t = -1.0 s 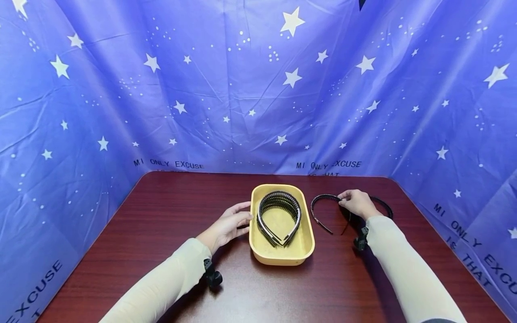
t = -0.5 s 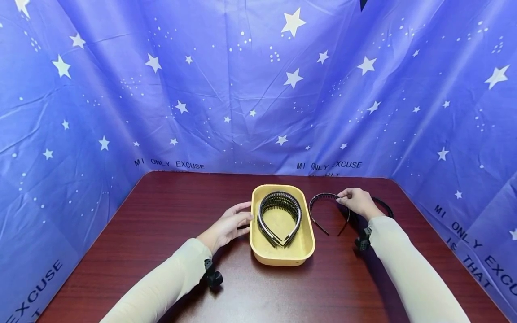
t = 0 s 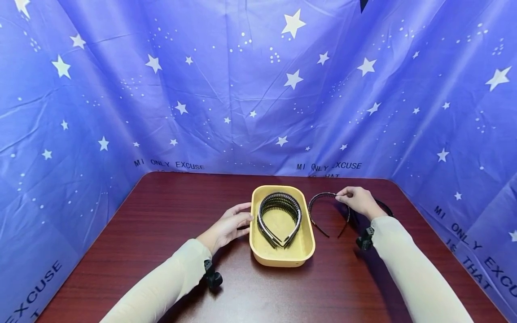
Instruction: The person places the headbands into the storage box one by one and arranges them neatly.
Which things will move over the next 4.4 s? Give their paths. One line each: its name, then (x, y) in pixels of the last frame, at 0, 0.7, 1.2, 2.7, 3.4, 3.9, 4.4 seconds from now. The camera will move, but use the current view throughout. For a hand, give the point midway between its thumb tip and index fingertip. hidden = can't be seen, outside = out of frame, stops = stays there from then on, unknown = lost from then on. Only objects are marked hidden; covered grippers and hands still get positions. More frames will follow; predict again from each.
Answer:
black toothed headband with silver trim: (329, 208) (329, 204) (331, 196) (303, 193) (288, 202) (282, 207) (280, 209)
right hand: (341, 198) (343, 193) (346, 184) (317, 184) (303, 191) (298, 195) (296, 196)

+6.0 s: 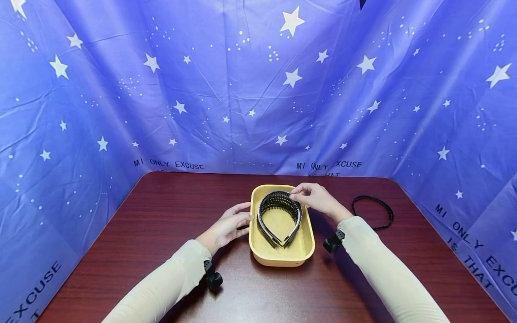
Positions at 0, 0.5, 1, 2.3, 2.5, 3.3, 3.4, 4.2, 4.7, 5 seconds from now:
right hand: (294, 197) (299, 196) (313, 196) (368, 192) (377, 192) (396, 207) (397, 209) (397, 213) (396, 209) (393, 205)

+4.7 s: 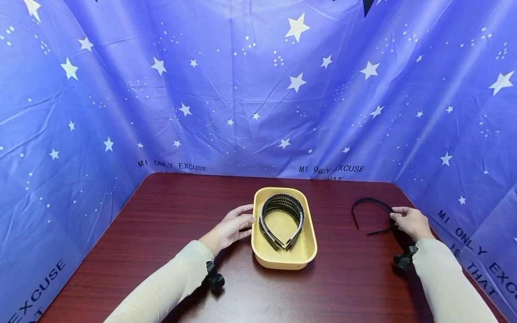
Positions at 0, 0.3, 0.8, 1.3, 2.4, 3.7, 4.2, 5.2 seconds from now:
plain black toothed headband: (374, 212) (372, 209) (364, 204) (355, 199) (328, 197) (288, 208) (285, 210) (283, 211)
right hand: (399, 214) (395, 210) (387, 202) (375, 194) (349, 190) (309, 200) (305, 201) (303, 201)

